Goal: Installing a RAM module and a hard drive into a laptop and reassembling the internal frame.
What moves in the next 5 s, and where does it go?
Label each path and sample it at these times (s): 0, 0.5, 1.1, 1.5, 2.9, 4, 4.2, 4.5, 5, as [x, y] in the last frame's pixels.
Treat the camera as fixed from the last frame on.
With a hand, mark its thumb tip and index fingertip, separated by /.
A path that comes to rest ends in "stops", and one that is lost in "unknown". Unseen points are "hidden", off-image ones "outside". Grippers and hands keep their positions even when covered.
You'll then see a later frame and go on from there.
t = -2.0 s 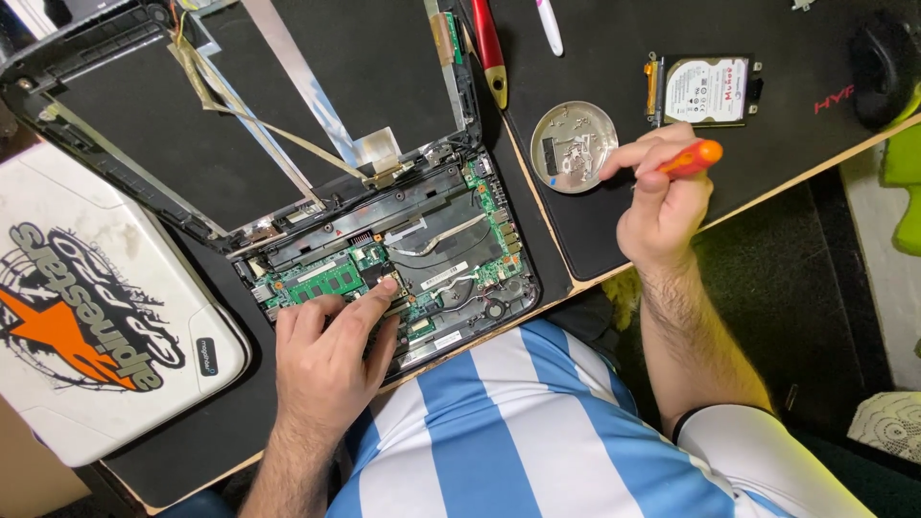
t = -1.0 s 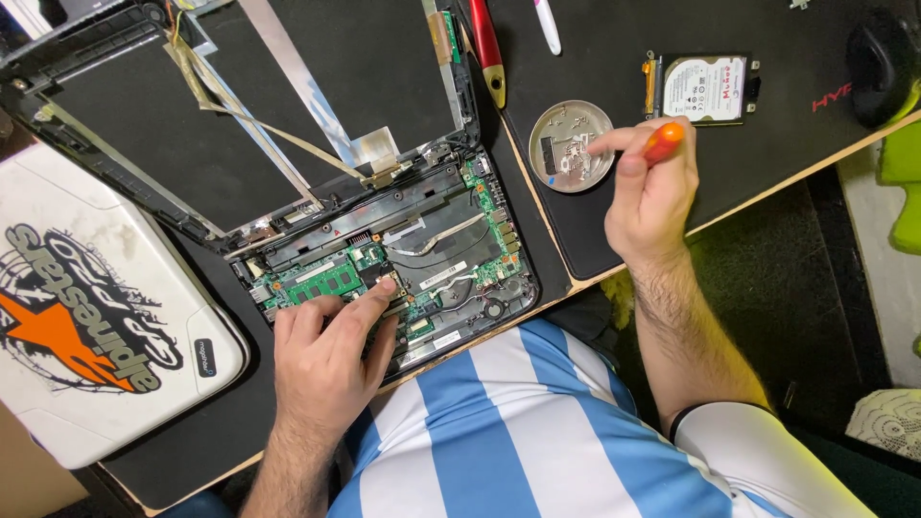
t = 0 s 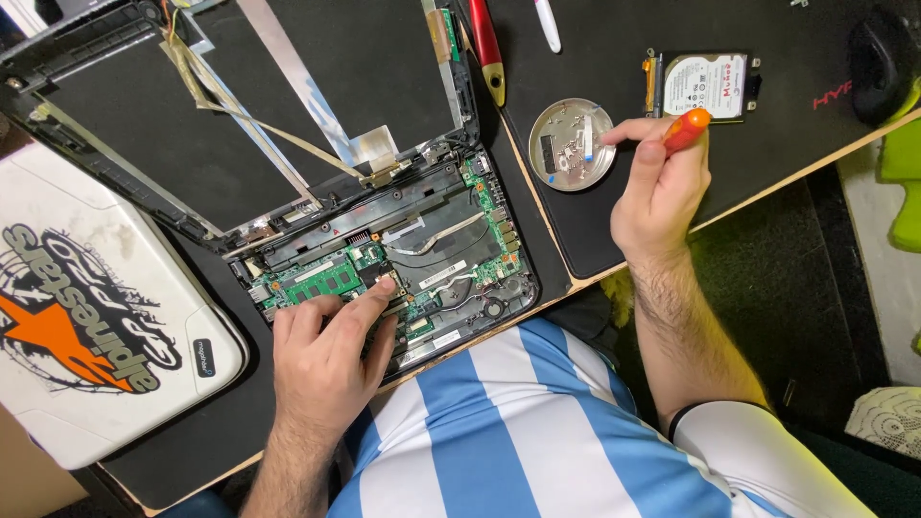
orange and red screwdriver: [682, 134] [621, 167] [640, 152] [641, 145] [641, 183] [449, 263] [440, 257] stops
right hand: [655, 143]/[630, 136] [597, 179]/[597, 176] [615, 170]/[596, 167] [620, 159]/[606, 163] [596, 172]/[614, 172] [419, 273]/[446, 250] [411, 267]/[439, 248] stops

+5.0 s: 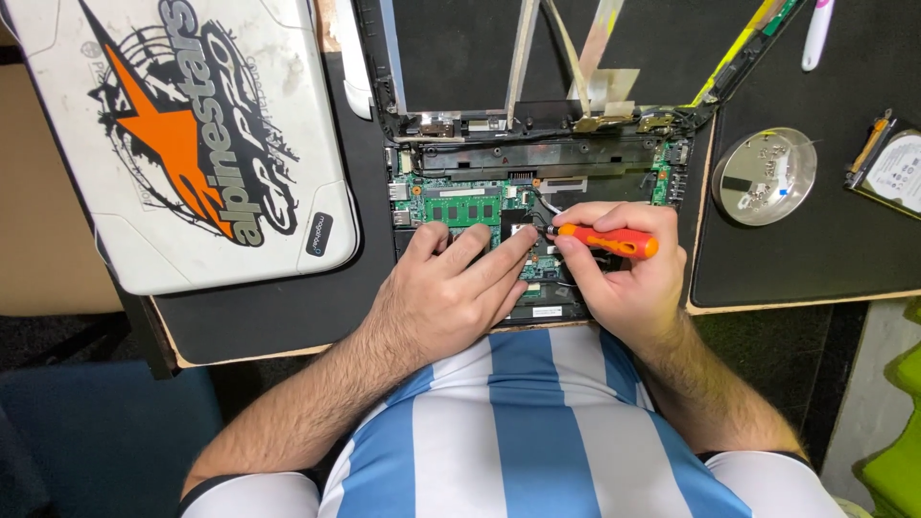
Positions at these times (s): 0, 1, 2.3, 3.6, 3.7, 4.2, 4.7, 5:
orange and red screwdriver: [599, 239] [603, 233] [612, 247] [604, 230] [604, 230] [587, 243] [559, 240] [550, 242]
left hand: [526, 275]/[521, 250] [527, 276]/[519, 257] [526, 256]/[525, 250] [533, 284]/[520, 251] [534, 285]/[521, 252] [534, 286]/[521, 252] [527, 282]/[513, 263] [525, 278]/[510, 267]
right hand: [559, 233]/[601, 232] [566, 230]/[615, 218] [568, 256]/[635, 224] [565, 231]/[622, 214] [566, 229]/[622, 213] [549, 239]/[589, 228] [534, 242]/[569, 236] [534, 244]/[552, 243]

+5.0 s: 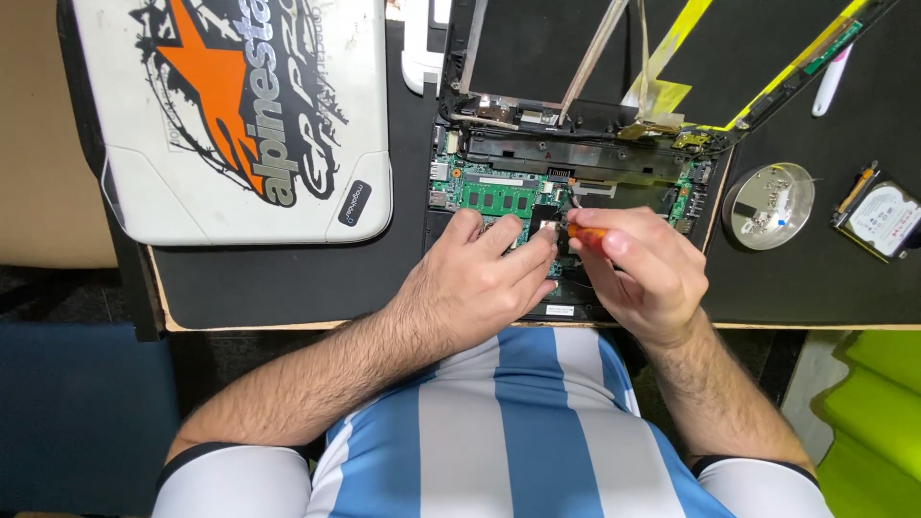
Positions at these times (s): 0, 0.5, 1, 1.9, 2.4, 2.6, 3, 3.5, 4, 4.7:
orange and red screwdriver: [590, 236] [604, 232] [606, 231] [605, 242] [609, 239] [606, 234] [585, 240] [580, 238] [589, 248] [586, 257]
left hand: [553, 270]/[538, 259] [554, 275]/[538, 260] [552, 276]/[540, 258] [554, 275]/[541, 258] [554, 276]/[541, 256] [558, 276]/[542, 260] [552, 280]/[525, 280] [550, 274]/[524, 277] [552, 273]/[525, 273] [552, 272]/[536, 257]
right hand: [569, 238]/[599, 236] [585, 232]/[632, 234] [581, 233]/[636, 230] [584, 239]/[628, 247] [583, 238]/[626, 237] [578, 239]/[631, 227] [571, 218]/[557, 211] [564, 224]/[562, 216] [565, 220]/[561, 214] [566, 240]/[567, 232]

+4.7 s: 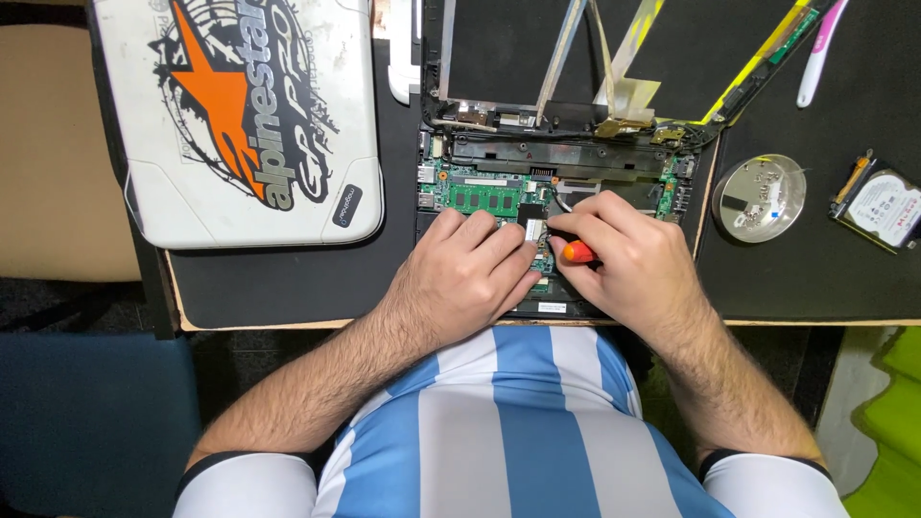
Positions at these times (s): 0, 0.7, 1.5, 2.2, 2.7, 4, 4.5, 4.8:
orange and red screwdriver: [577, 252] [584, 234] [582, 231] [582, 230] [580, 230] [644, 247] [701, 256] [706, 257]
left hand: [540, 264]/[525, 252] [541, 267]/[533, 245] [552, 281]/[542, 235] [551, 284]/[539, 243] [553, 282]/[542, 235] [559, 284]/[546, 230] [525, 285]/[498, 293] [478, 245]/[474, 265]
right hand: [556, 236]/[557, 227] [569, 222]/[571, 224] [569, 222]/[572, 222] [571, 221]/[572, 221] [570, 220]/[571, 220] [628, 247]/[620, 210] [689, 244]/[708, 242] [693, 243]/[711, 244]

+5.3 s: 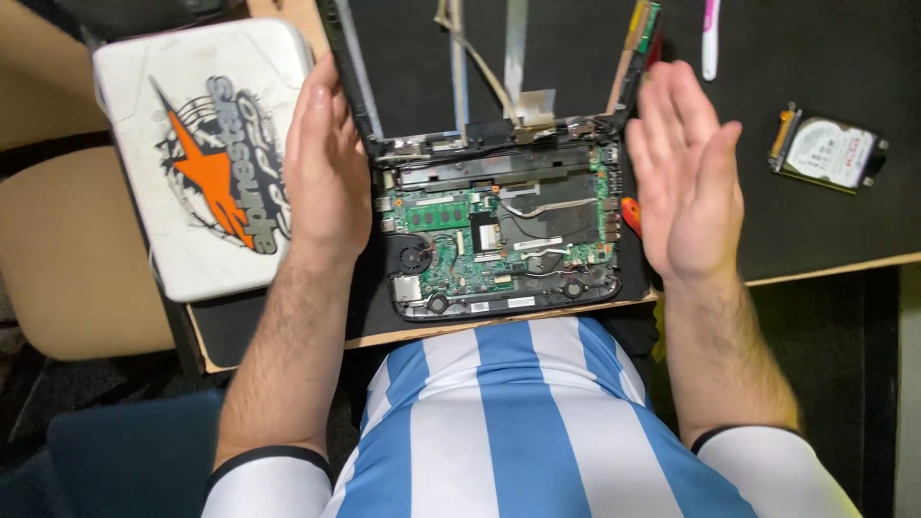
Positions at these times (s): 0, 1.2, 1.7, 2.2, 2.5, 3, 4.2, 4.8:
dark gray laptop lid: [486, 60] [486, 66] [495, 82] [530, 162] [508, 218] [506, 235] stops
white palmrest frame with touchpad: hidden hidden hidden hidden outside outside [541, 74] outside
left hand: [323, 90]/[338, 51] [349, 127]/[372, 73] [355, 143]/[359, 97] [371, 180]/[369, 146] [371, 193]/[364, 218] [363, 78]/[341, 31] [362, 287]/[332, 213] [368, 272]/[380, 234]
right hand: [740, 131]/[681, 72] [639, 103]/[643, 53] [642, 104]/[652, 68] [663, 134]/[636, 120] [657, 164]/[635, 175] [580, 67]/outside [664, 142]/[704, 74] [591, 461]/[578, 396]

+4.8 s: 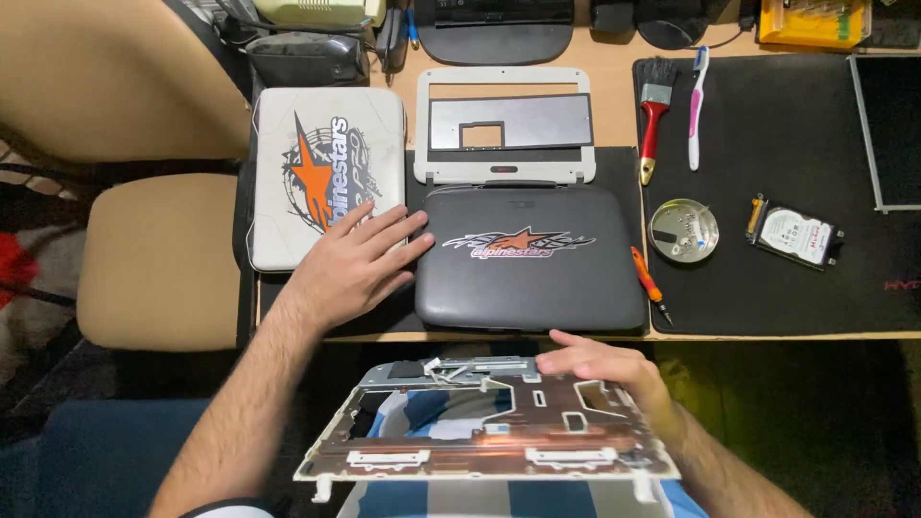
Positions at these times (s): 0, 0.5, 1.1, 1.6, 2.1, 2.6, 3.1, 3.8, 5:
dark gray laptop lid: [528, 258] [533, 239] [531, 113] [523, 129] stops
white palmrest frame with touchpad: [492, 420] [467, 385] [471, 348] [517, 291] [533, 266] [523, 264] [520, 256] [522, 253] [527, 246]
left hand: [412, 272]/[432, 237] [417, 278]/[441, 213] [418, 88]/[428, 152] [313, 314]/[404, 306] [435, 320]/[426, 289] [434, 321]/[425, 280] [431, 311]/[421, 266] [429, 308]/[420, 258] [437, 217]/[435, 206]
right hand: [588, 434]/[579, 371] [538, 364]/[533, 340] [545, 348]/[544, 326] [590, 326]/[596, 293] [612, 333]/[648, 273] [610, 342]/[635, 262] [608, 323]/[631, 251] [606, 319]/[632, 245] [585, 344]/[620, 246]

